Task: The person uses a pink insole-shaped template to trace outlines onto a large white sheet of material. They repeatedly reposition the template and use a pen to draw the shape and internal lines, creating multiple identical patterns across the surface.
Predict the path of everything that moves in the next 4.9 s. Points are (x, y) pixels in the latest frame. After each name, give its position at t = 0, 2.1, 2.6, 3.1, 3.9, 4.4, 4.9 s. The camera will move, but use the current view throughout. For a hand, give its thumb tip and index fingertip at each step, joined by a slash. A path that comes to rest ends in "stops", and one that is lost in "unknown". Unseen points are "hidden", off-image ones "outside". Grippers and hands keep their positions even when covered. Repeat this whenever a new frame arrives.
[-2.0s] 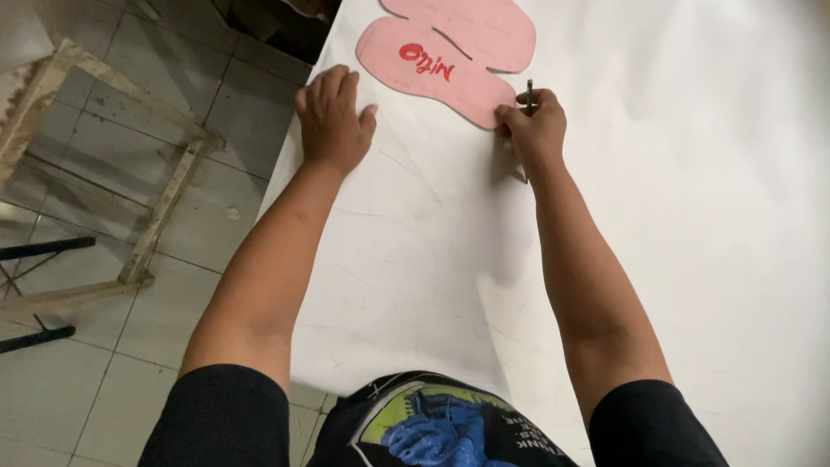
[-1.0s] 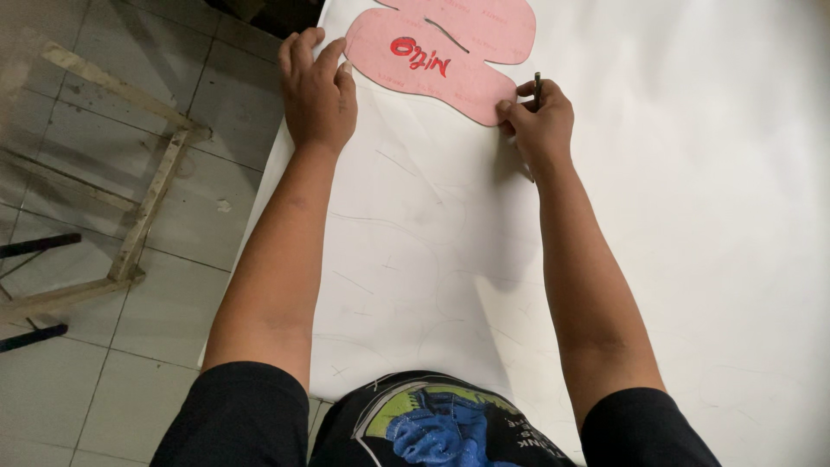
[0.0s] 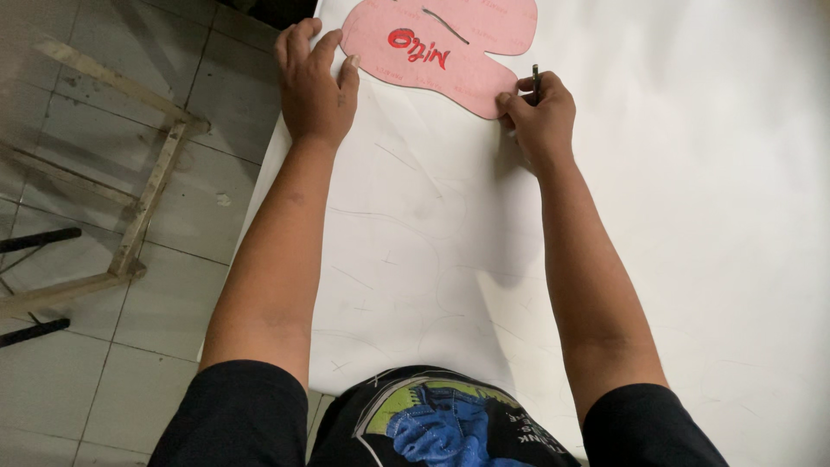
dark pencil: (536, 106) hidden hidden outside (567, 78) (481, 76) (515, 11)
left hand: (355, 60)/(340, 37) (463, 85)/(458, 68) (467, 84)/(458, 64) (480, 81)/(470, 54) (472, 70)/(478, 67) (465, 11)/(443, 57) (454, 72)/(461, 63)

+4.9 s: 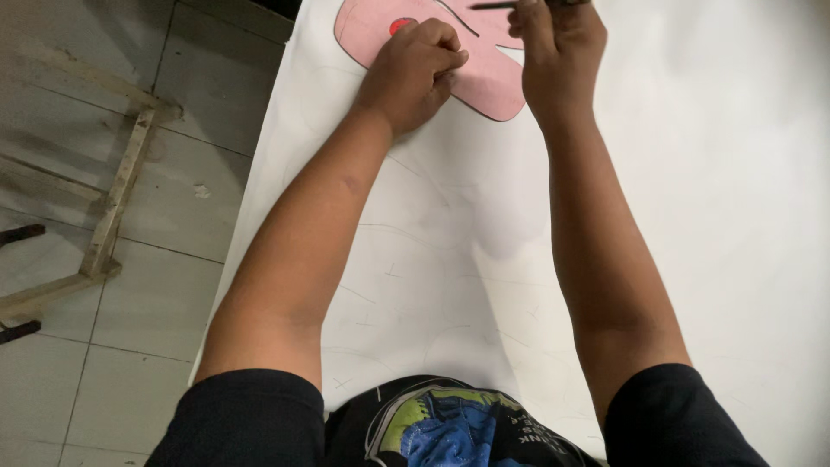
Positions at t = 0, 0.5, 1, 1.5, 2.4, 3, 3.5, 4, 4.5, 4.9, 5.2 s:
pink insole-shaped template: (451, 19) (453, 13) (448, 24) (605, 215) (549, 213) (550, 215) (550, 216) (551, 213) (563, 221) stops
dark pencil: (521, 4) (516, 11) (532, 107) (645, 323) (613, 278) (615, 280) (615, 280) (618, 265) (529, 262) (498, 212) (564, 195)
left hand: (452, 68)/(460, 58) (455, 78)/(464, 62) (447, 79)/(446, 46) (439, 113)/(422, 76) (461, 237)/(470, 212) (464, 252)/(471, 217) (466, 251)/(473, 218) (528, 267)/(534, 244) (560, 283)/(566, 266) (556, 281)/(563, 255) (556, 285)/(561, 246)
right hand: outside/(523, 3) outside/(521, 21) (498, 88)/(516, 85) (632, 290)/(646, 283) (581, 288)/(611, 252) (581, 285)/(608, 253) (580, 286)/(607, 255) (602, 264)/(613, 256) (517, 270)/(527, 267) (490, 220)/(496, 219) (548, 197)/(555, 200)

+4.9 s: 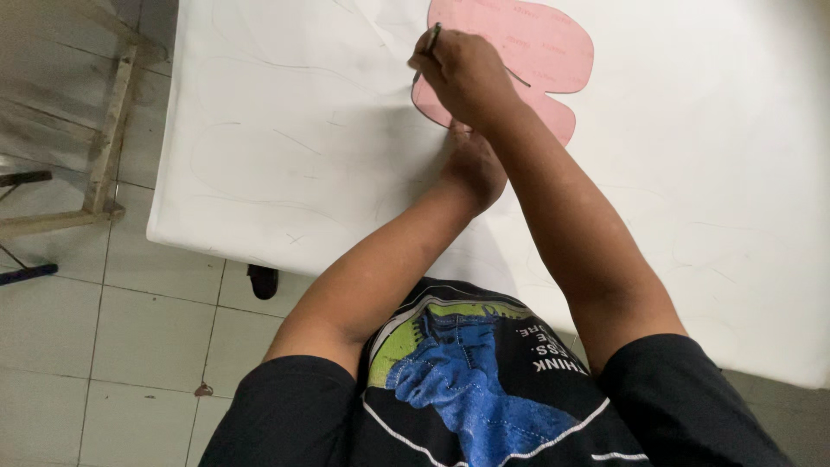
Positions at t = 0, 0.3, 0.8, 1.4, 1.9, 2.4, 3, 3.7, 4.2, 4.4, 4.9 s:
pink insole-shaped template: (503, 73) (506, 69) (509, 74) (502, 74) (496, 75) (499, 80) (502, 87) (496, 93) outside outside outside
dark pencil: (427, 51) (493, 29) outside (590, 91) (586, 160) (461, 144) (533, 84) (593, 151) (640, 36) (630, 35) (637, 41)
left hand: (506, 146)/(510, 116) (504, 146)/(505, 103) (499, 153)/(503, 119) (488, 162)/(495, 126) (496, 151)/(486, 137) (499, 78)/(485, 119) (483, 143)/(491, 141) (476, 153)/(483, 139) (444, 19)/outside (446, 10)/outside (449, 8)/outside
right hand: (419, 58)/(427, 61) (476, 31)/(485, 37) outside (576, 87)/(578, 90) (574, 155)/(577, 157) (450, 147)/(453, 141) (523, 79)/(519, 77) (577, 146)/(568, 151) (600, 35)/(612, 37) stops

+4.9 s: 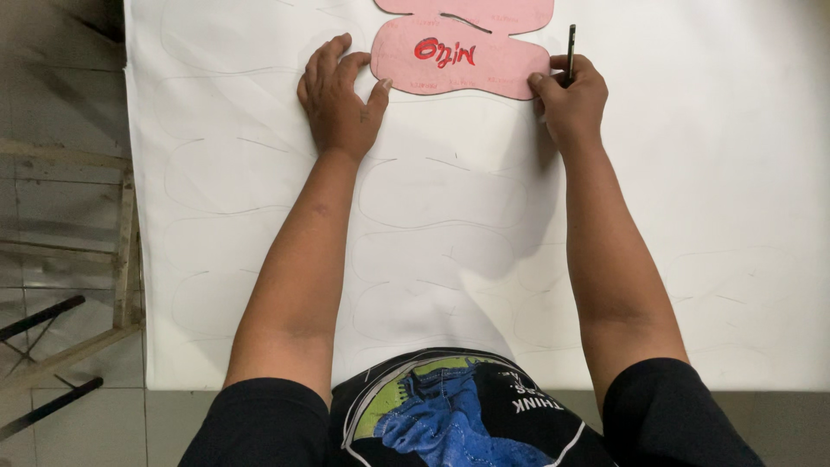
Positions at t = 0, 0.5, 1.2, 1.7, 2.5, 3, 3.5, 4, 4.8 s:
pink insole-shaped template: (463, 23) (460, 25) (462, 26) (479, 25) (487, 12) (493, 18) (484, 25) stops
dark pencil: (569, 69) (567, 71) (560, 71) (439, 60) hidden hidden outside (584, 23) (460, 86)
left hand: (387, 86)/(368, 64) (382, 87)/(366, 64) (424, 86)/(429, 82) (504, 105)/(500, 84) (503, 99)/(501, 85) (498, 95)/(505, 84) (490, 97)/(492, 87) (486, 93)/(484, 91) outside/(485, 57)
right hand: (536, 75)/(547, 67) (534, 78)/(545, 70) (531, 84)/(553, 84) (428, 71)/(444, 77) unknown

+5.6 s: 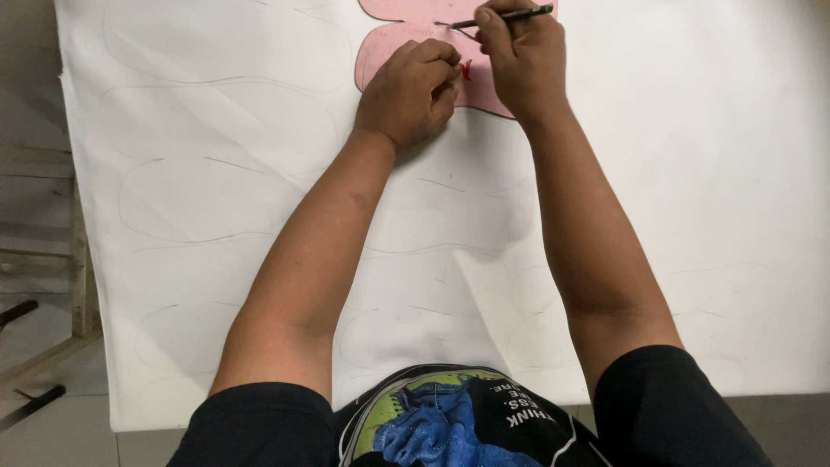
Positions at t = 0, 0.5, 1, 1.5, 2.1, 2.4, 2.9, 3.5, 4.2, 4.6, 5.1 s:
pink insole-shaped template: (458, 31) (477, 74) (471, 62) (466, 52) (356, 238) (406, 282) (414, 290) (408, 290) (401, 291) (400, 292) (394, 301)
dark pencil: (499, 18) (546, 137) (480, 217) (499, 160) (532, 102) (536, 83) outside outside outside outside (293, 99)
left hand: (455, 83)/(453, 84) (451, 77)/(440, 52) unknown
right hand: (488, 12)/(487, 20) (526, 129)/(530, 133) (473, 214)/(468, 209) (488, 162)/(485, 154) (523, 102)/(518, 94) (524, 76)/(516, 79) outside outside outside outside (287, 95)/(287, 97)

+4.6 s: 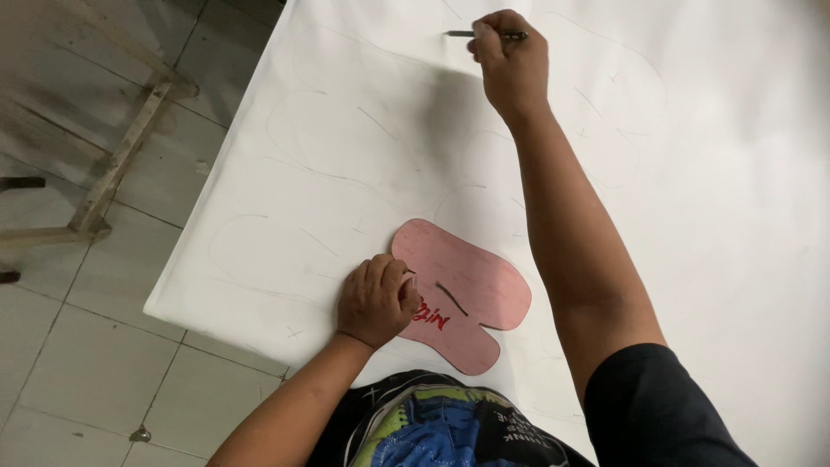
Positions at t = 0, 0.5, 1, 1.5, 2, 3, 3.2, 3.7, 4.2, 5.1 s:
pink insole-shaped template: (450, 298) (444, 304) (434, 309) (448, 303) (504, 342) (636, 274) stops
dark pencil: (486, 35) (441, 104) (407, 175) (567, 256) (581, 401) (690, 339) stops
left hand: (410, 281)/(402, 271) (404, 285)/(396, 276) (397, 293)/(391, 280) (406, 287)/(394, 278) (460, 346)/(444, 336) (554, 293)/(564, 265) (551, 290)/(563, 266) (548, 291)/(560, 268) (547, 290)/(557, 266) (570, 296)/(584, 290)
right hand: (482, 25)/(475, 32) (440, 98)/(436, 100) (397, 167)/(394, 169) (547, 253)/(539, 259) (559, 397)/(555, 383) (661, 330)/(679, 317) (660, 329)/(676, 319) (657, 332)/(673, 323) (658, 331)/(674, 325) (656, 332)/(675, 332)

